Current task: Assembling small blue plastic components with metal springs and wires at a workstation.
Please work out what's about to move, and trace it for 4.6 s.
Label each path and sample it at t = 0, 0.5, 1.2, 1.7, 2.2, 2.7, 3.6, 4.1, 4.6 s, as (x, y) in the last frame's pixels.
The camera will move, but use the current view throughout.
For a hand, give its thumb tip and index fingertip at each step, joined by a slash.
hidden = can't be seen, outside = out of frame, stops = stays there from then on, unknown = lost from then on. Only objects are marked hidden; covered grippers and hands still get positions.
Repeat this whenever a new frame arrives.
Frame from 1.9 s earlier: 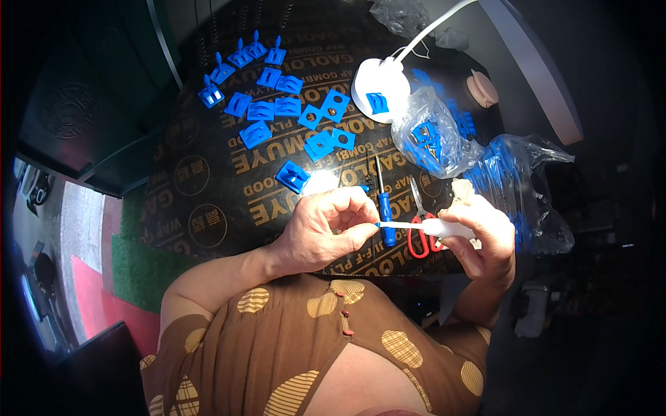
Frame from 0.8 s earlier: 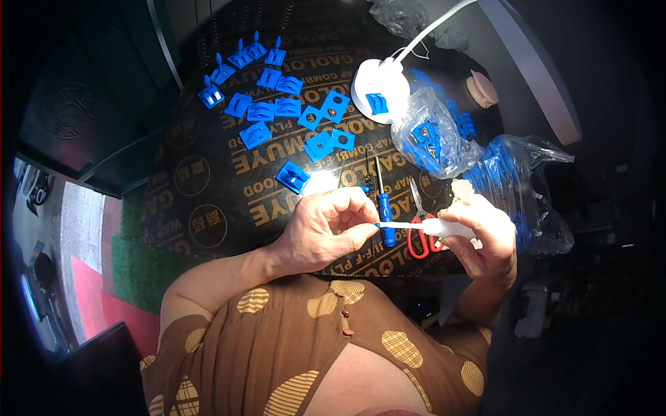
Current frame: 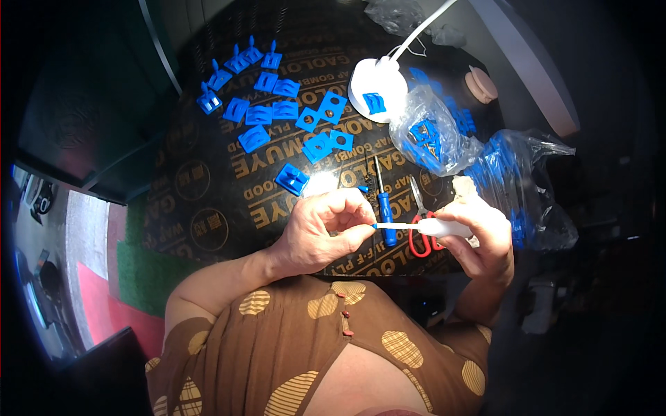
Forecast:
white glue bottle: (440, 228) (431, 229) (408, 238) (400, 236) (467, 194) (444, 187) stops
tiny blue plastic cap: (374, 226) (371, 226) (366, 223) (356, 220) (336, 216) (337, 217) (335, 219) (340, 220) (347, 226)
black coiled spring wire: (369, 181) (369, 181) (369, 181) (369, 181) (369, 181) (369, 181) (385, 204) (492, 262) (483, 263)
left hand: (368, 232)/(369, 226) (363, 232)/(367, 226) (357, 229)/(359, 221) (348, 220)/(349, 215) (335, 217)/(327, 212) (334, 223)/(331, 212) (329, 223)/(325, 215) (332, 222)/(332, 216) (340, 230)/(337, 219)
right hand: (440, 237)/(443, 213) (424, 238)/(428, 215) (396, 244)/(396, 226) (390, 242)/(400, 221) (451, 199)/(458, 188) (440, 191)/(448, 186) (380, 235)/(388, 237) (408, 242)/(404, 239) (390, 242)/(398, 234)

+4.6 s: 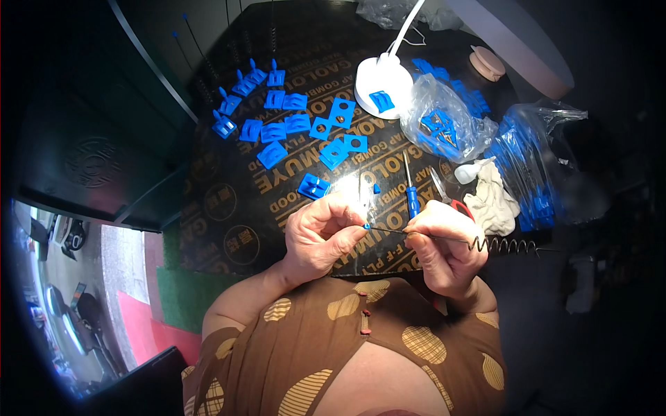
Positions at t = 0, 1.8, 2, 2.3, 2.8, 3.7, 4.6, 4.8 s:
black coiled spring wire: (502, 245) (499, 246) (499, 248) (500, 246) (486, 214) (389, 169) (382, 179) (391, 182)
right hand: (407, 236)/(413, 227) (404, 237)/(411, 226) (404, 238)/(412, 230) (405, 236)/(412, 226) (396, 228)/(402, 222) (373, 191)/(382, 192) (370, 198)/(379, 189) (405, 210)/(415, 195)

